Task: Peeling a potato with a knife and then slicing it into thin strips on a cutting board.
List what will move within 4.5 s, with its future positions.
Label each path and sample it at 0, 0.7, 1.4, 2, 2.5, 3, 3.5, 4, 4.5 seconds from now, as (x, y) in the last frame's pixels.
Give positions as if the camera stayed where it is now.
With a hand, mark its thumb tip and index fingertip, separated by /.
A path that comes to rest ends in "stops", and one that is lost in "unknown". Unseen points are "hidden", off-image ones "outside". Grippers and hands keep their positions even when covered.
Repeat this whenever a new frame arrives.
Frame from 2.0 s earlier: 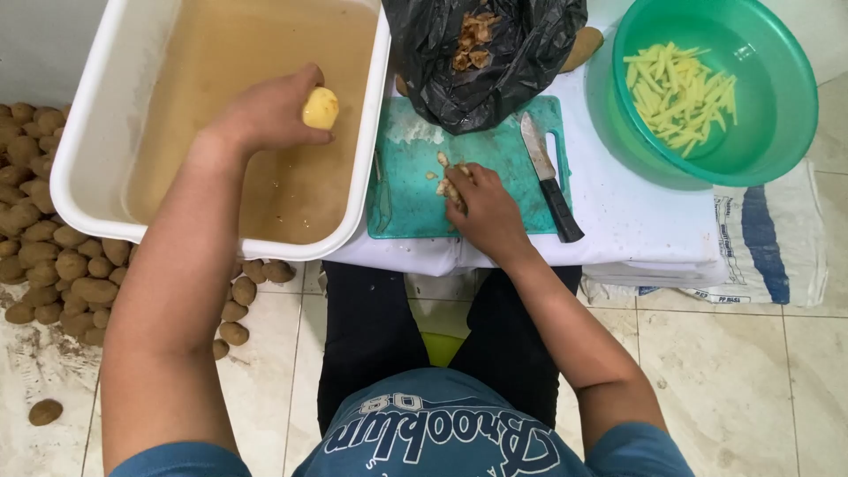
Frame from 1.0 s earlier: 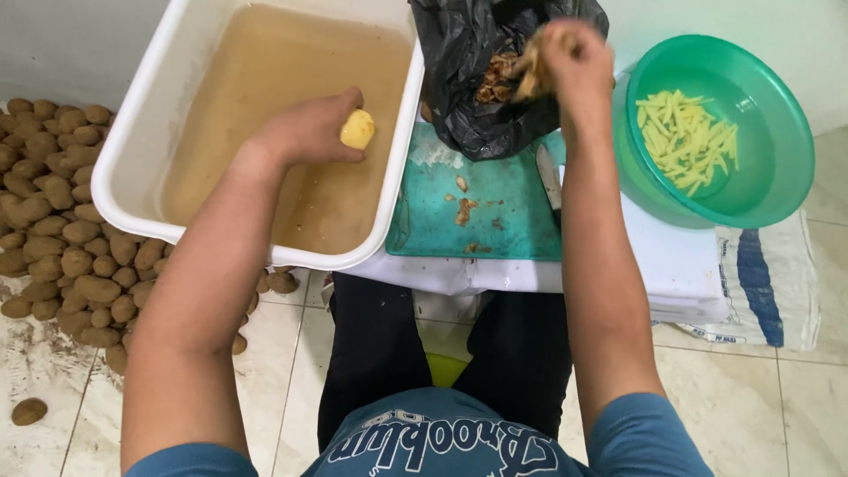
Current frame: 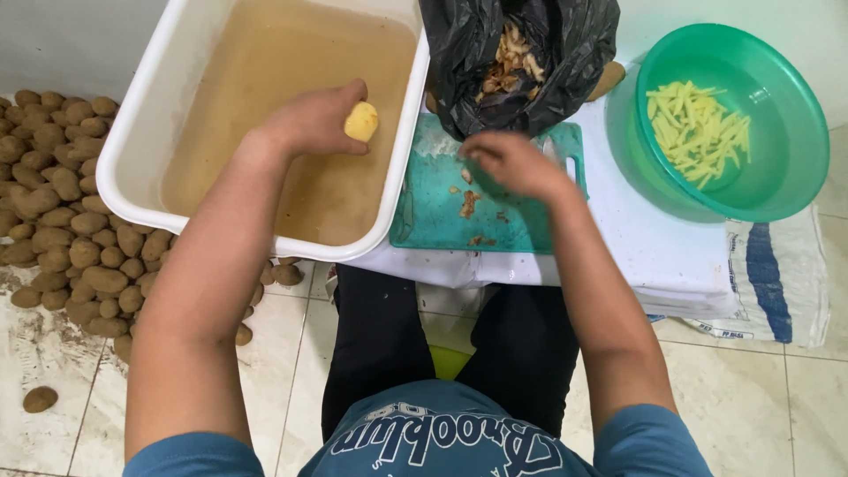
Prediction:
small bunch of potato peel scraps: (468, 204) (476, 229) (474, 212) (480, 210) (484, 209) (484, 209) (482, 216) (493, 209) hidden
left hand: (364, 149)/(355, 109) (364, 153)/(354, 112) (361, 151)/(354, 110) (361, 153)/(350, 114) (356, 163)/(345, 127) stops
right hand: (475, 158)/(459, 153) (478, 230)/(468, 226) (478, 214)/(472, 212) (455, 197)/(457, 193) (540, 175)/(531, 175) (516, 183)/(505, 183) (476, 212)/(478, 212) (488, 217)/(483, 211) (715, 14)/(721, 25)

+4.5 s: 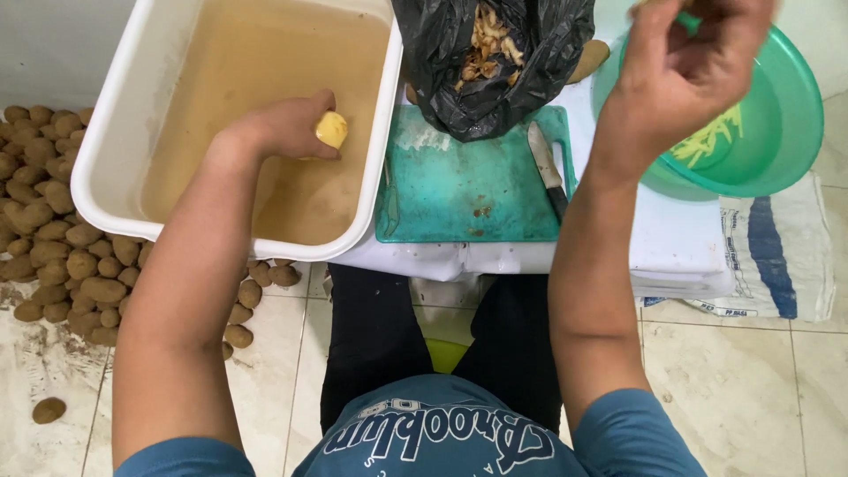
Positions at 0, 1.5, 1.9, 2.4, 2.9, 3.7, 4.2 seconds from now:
peeled yellow potato: (331, 129) (334, 130) (332, 130) (327, 129) (316, 129) (280, 147) (314, 117)
left hand: (336, 157)/(325, 119) (337, 157)/(325, 121) (335, 156)/(326, 120) (332, 156)/(322, 118) (319, 155)/(308, 119) (300, 149)/(305, 137) (333, 92)/(328, 103)
right hand: outside (475, 234)/(466, 217) (508, 211)/(505, 206) (575, 13)/(588, 14) (419, 69)/(412, 61) (300, 168)/(317, 178) (360, 72)/(357, 65)

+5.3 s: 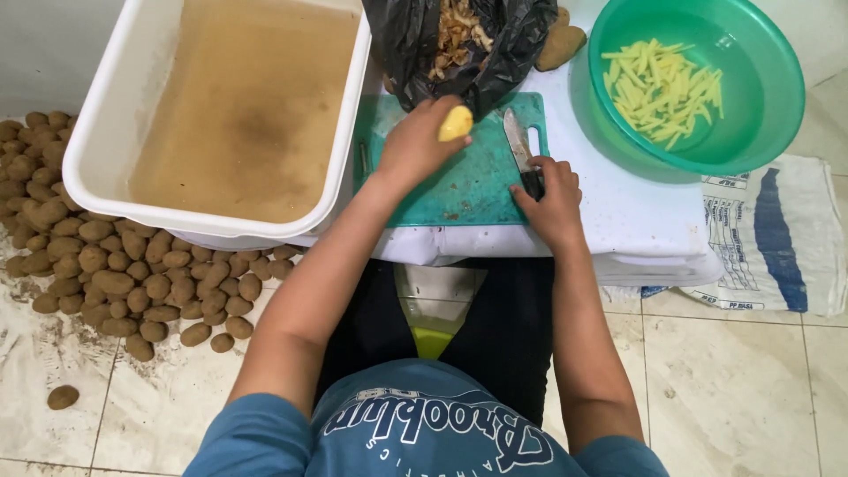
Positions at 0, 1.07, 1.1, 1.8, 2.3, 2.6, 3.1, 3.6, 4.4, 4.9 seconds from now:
peeled yellow potato: (454, 125) (447, 171) (447, 170) (462, 177) stops
black-handled knife: (526, 164) (499, 183) (496, 184) (476, 194) (474, 192) (474, 192) (470, 193) (469, 188) (468, 189) (462, 186)
left hand: (468, 145)/(460, 104) (458, 187)/(454, 146) (458, 187)/(453, 146) (477, 205)/(456, 167) (473, 202)/(446, 164) stops
right hand: (518, 190)/(531, 164) (493, 198)/(512, 163) (491, 201)/(510, 162) (464, 207)/(482, 168) (468, 208)/(480, 172) stops

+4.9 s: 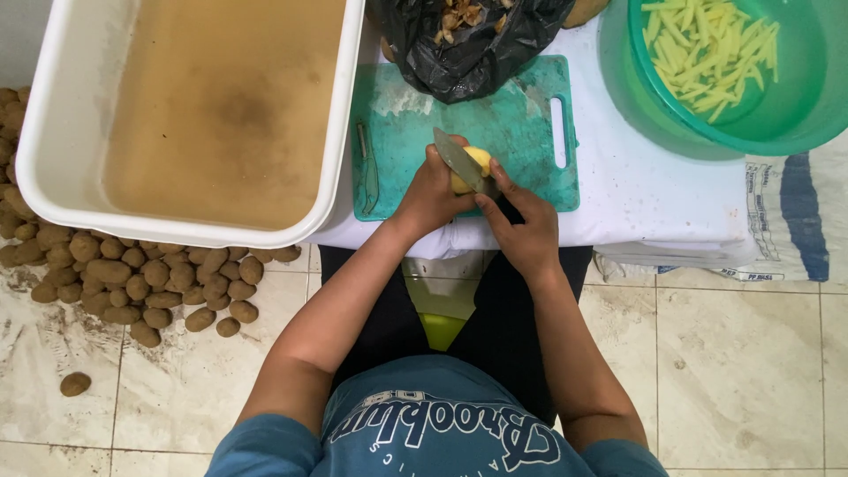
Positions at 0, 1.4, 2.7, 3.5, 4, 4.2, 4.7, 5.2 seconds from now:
black-handled knife: (480, 184) (484, 177) (484, 180) (529, 161) (478, 188) stops
left hand: (488, 195)/(461, 152) (485, 191)/(452, 153) (488, 191)/(455, 150) (484, 183)/(443, 147) (476, 182)/(452, 135) stops
right hand: (481, 198)/(493, 164) (484, 191)/(497, 158) (484, 194)/(495, 160) (530, 167)/(531, 141) (471, 200)/(492, 144) (469, 199)/(478, 155) stops

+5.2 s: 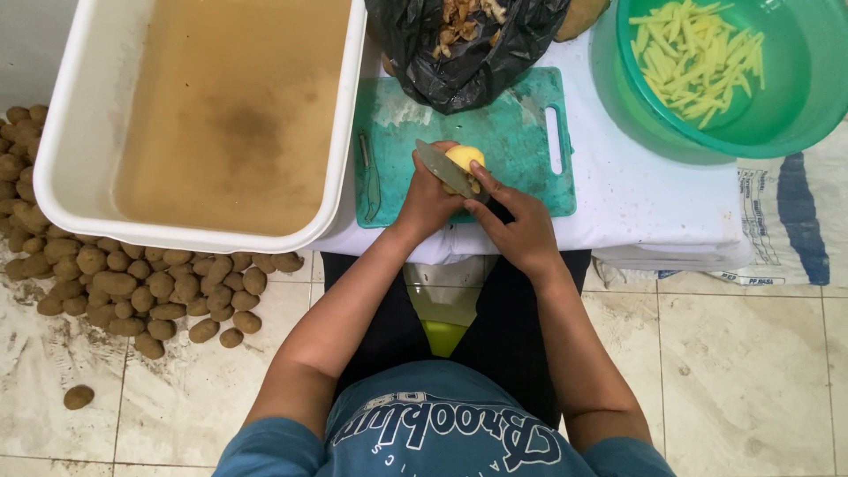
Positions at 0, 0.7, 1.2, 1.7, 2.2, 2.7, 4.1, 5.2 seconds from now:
peeled yellow potato: (464, 164) (459, 166) (431, 151) (458, 166) (463, 171) (414, 144) (435, 166) (436, 165)
black-handled knife: (470, 191) (526, 187) (511, 161) (500, 179) (505, 166) (494, 173) (445, 191) (442, 184)
left hand: (479, 191)/(450, 147) (479, 188)/(442, 148) (411, 131)/(430, 121) (476, 185)/(432, 137) (483, 191)/(445, 141) (404, 132)/(417, 120) (424, 142)/(452, 139) (426, 140)/(455, 142)
right hand: (467, 202)/(471, 165) (524, 173)/(525, 143) (519, 169)/(521, 138) (497, 189)/(512, 147) (508, 181)/(511, 150) (498, 187)/(521, 144) (441, 205)/(446, 160) (446, 196)/(445, 161)

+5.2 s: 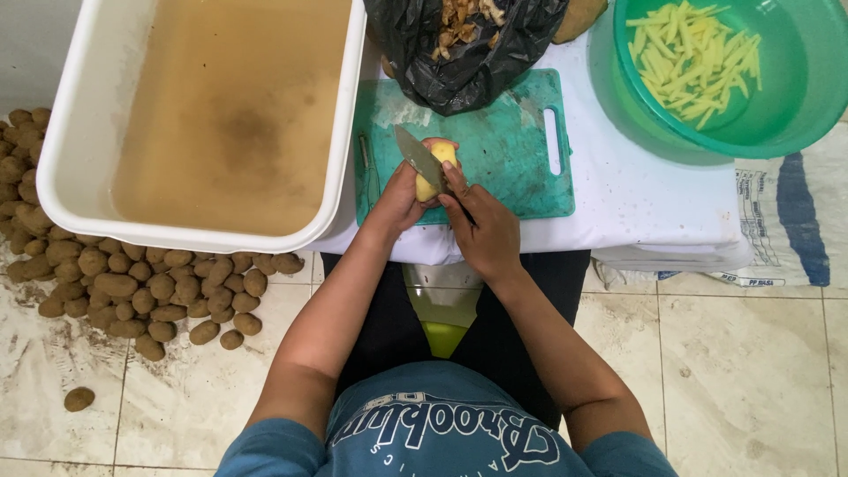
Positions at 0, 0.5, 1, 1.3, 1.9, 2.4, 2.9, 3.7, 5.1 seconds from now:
peeled yellow potato: (436, 167) (434, 170) (420, 157) stops
black-handled knife: (443, 186) (471, 189) (534, 184) (562, 191) (553, 187) (516, 223) (563, 208) (564, 207) (617, 226)
left hand: (427, 143)/(456, 144) (423, 140)/(452, 142) (402, 128)/(437, 131) stops
right hand: (446, 197)/(445, 163) (479, 190)/(475, 161) (532, 219)/(541, 189) (545, 225)/(566, 201) (548, 215)/(555, 194) (522, 235)/(523, 225) (569, 223)/(570, 208) (578, 218)/(574, 208) (639, 236)/(632, 231)

